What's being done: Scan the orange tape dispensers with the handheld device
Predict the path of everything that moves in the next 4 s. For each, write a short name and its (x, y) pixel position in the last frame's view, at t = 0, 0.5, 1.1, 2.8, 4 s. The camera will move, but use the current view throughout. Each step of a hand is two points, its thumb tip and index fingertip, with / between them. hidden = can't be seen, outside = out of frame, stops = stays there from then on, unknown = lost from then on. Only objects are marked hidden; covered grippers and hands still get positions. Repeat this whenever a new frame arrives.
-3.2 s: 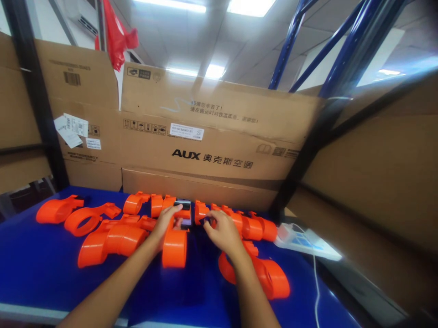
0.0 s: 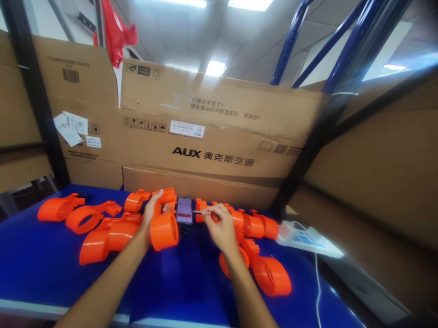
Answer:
orange tape dispenser: (164, 226) (174, 221) (185, 216) (123, 200) (121, 201)
orange tape dispenser: (58, 209) (58, 209) (58, 209) hidden (188, 229)
right hand: (204, 211)/(203, 213) (188, 221)/(182, 218) (180, 236)/(188, 201) (115, 202)/(128, 193) (195, 206)/(190, 203)

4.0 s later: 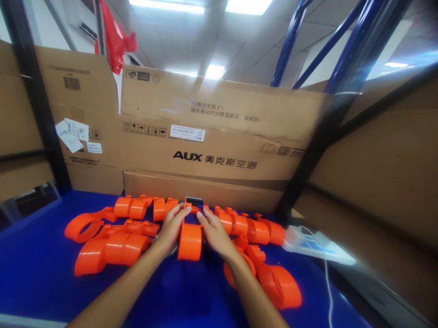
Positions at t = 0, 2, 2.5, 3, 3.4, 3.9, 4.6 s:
orange tape dispenser: (190, 237) hidden hidden (175, 240) (186, 254) stops
small black roller: (194, 201) hidden hidden (181, 200) (193, 211) (192, 212) (189, 210)
small metal blade: (194, 198) hidden hidden (181, 197) (194, 206) (191, 207) (189, 206)
blue plastic film: hidden (195, 214) (196, 230) hidden hidden hidden hidden
right hand: (197, 211)/(192, 208) (197, 218)/(197, 227) (206, 214)/(206, 219) (196, 230)/(190, 224) (199, 221)/(202, 203) (199, 223)/(199, 207) (198, 224)/(196, 206)

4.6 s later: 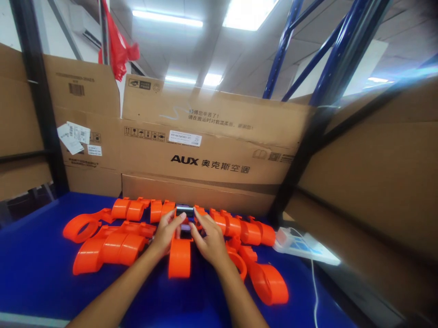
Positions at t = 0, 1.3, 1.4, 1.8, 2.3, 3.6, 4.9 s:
small black roller: (185, 212) (183, 215) (184, 216) (186, 220) (185, 219) (188, 231) hidden
right hand: (193, 225)/(192, 208) (194, 227)/(190, 216) (194, 227)/(191, 216) (195, 228)/(191, 222) (206, 227)/(205, 229) (194, 230)/(192, 227) (197, 219)/(191, 211)

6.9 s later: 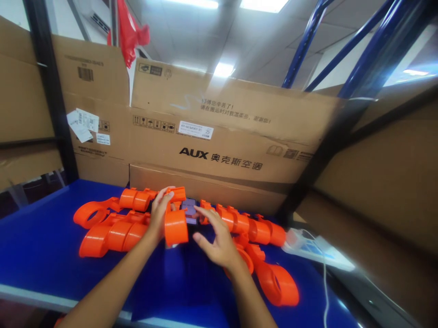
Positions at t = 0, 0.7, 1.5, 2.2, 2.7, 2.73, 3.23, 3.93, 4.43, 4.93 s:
orange tape dispenser: (176, 222) (190, 204) (165, 199) (150, 196) (148, 199) (148, 199) (142, 198) (143, 202) stops
orange tape dispenser: (142, 200) (142, 200) hidden hidden hidden hidden (126, 194) (125, 198) stops
left hand: (174, 193)/(174, 188) (198, 214)/(193, 194) unknown
right hand: (194, 231)/(195, 207) (196, 228)/(200, 202) (206, 219)/(199, 215) (216, 214)/(211, 213) (214, 215)/(208, 216) (214, 215)/(208, 216) (214, 216)/(208, 216) (215, 215)/(210, 214) (253, 225)/(249, 209) (268, 242)/(258, 224)

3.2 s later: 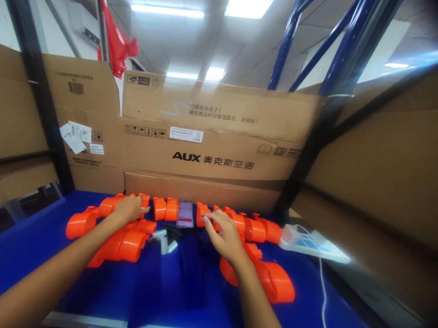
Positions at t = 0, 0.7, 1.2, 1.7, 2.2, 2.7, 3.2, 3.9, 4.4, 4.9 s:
orange tape dispenser: (255, 230) (255, 230) (255, 230) (255, 229) (258, 212) (179, 224) (181, 225) (188, 234) (191, 225) (189, 230)
left hand: (149, 205)/(143, 199) (158, 203)/(152, 196) (185, 215)/(187, 215) (186, 219)/(187, 222) (189, 222)/(191, 224) (175, 206)/(183, 205) (183, 204)/(187, 198) (186, 213)/(186, 206) (185, 217)/(186, 210) (184, 220)/(182, 212)
right hand: (207, 217)/(201, 218) (208, 216)/(203, 216) (248, 223)/(243, 208) (264, 240)/(253, 222) (266, 223)/(259, 203) (192, 239)/(183, 211) (196, 206)/(193, 206) (197, 214)/(191, 218) stops

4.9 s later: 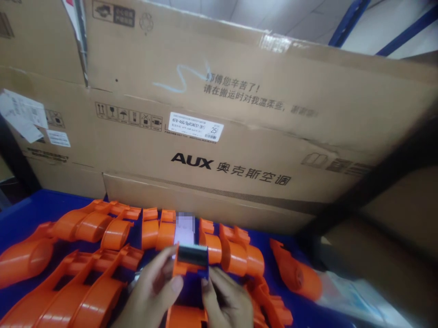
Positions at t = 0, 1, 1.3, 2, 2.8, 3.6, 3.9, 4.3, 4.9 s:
orange tape dispenser: (186, 308) hidden hidden (150, 317) outside outside outside outside outside
blue plastic film: (203, 274) (208, 299) outside hidden hidden hidden hidden hidden hidden
right hand: (204, 274)/(193, 271) (215, 264)/(212, 257) (194, 291)/(189, 267) (202, 284)/(198, 263) (203, 287)/(200, 264) (201, 285)/(195, 256) (203, 286)/(198, 257) (202, 288)/(195, 261) (218, 281)/(208, 281)

